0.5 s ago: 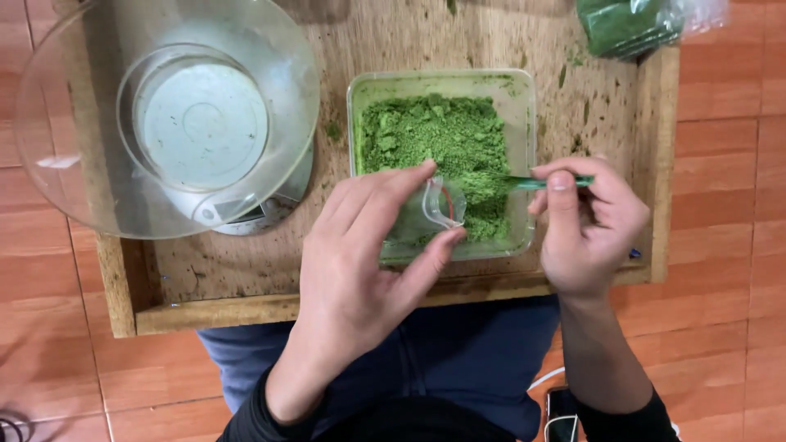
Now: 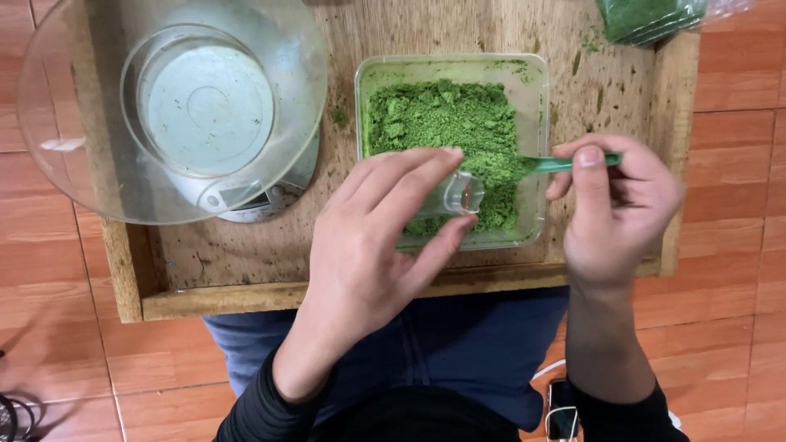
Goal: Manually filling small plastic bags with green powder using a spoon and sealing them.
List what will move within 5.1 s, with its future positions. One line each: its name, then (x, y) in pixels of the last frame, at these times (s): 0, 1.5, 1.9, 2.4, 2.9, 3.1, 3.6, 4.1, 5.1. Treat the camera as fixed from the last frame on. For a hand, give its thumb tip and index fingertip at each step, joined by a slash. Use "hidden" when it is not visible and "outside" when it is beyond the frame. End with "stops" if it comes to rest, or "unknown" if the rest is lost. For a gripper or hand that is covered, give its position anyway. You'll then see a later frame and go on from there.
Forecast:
green plastic spoon: (551, 165) (524, 199) (486, 194) stops
small clear zip bag with red seal: (454, 196) (465, 196) (464, 189) (469, 197) (498, 188) (501, 200) (512, 217) (502, 228) (491, 227)
left hand: (468, 213)/(455, 153) (476, 225)/(472, 160) (503, 225)/(466, 176) (484, 229)/(470, 192) (465, 224)/(452, 204) (486, 268)/(456, 210) (497, 298)/(465, 218) (488, 261)/(466, 216) (480, 237)/(475, 226)
right hand: (589, 141)/(563, 151) (532, 181)/(541, 178) (456, 232)/(505, 174) (465, 222)/(495, 177) (475, 232)/(490, 176) (477, 215)/(498, 192) (493, 225)/(506, 208) (502, 226)/(506, 211) (495, 228)/(497, 214)

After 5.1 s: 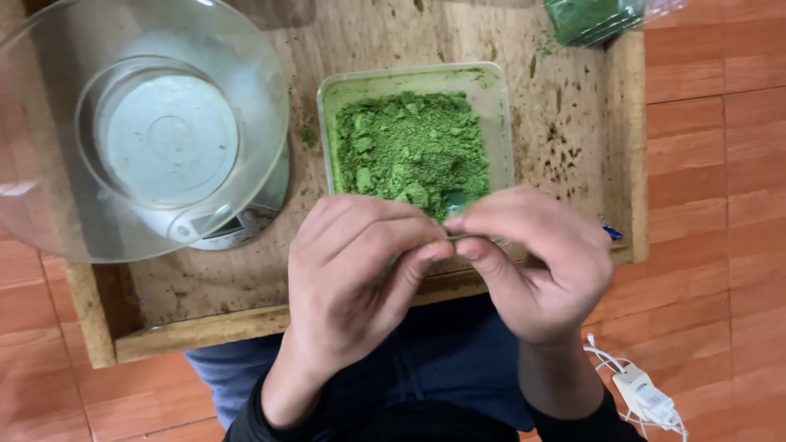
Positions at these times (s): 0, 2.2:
left hand: (443, 249)/(439, 238) (436, 215)/(414, 217)
right hand: (458, 238)/(460, 223) outside

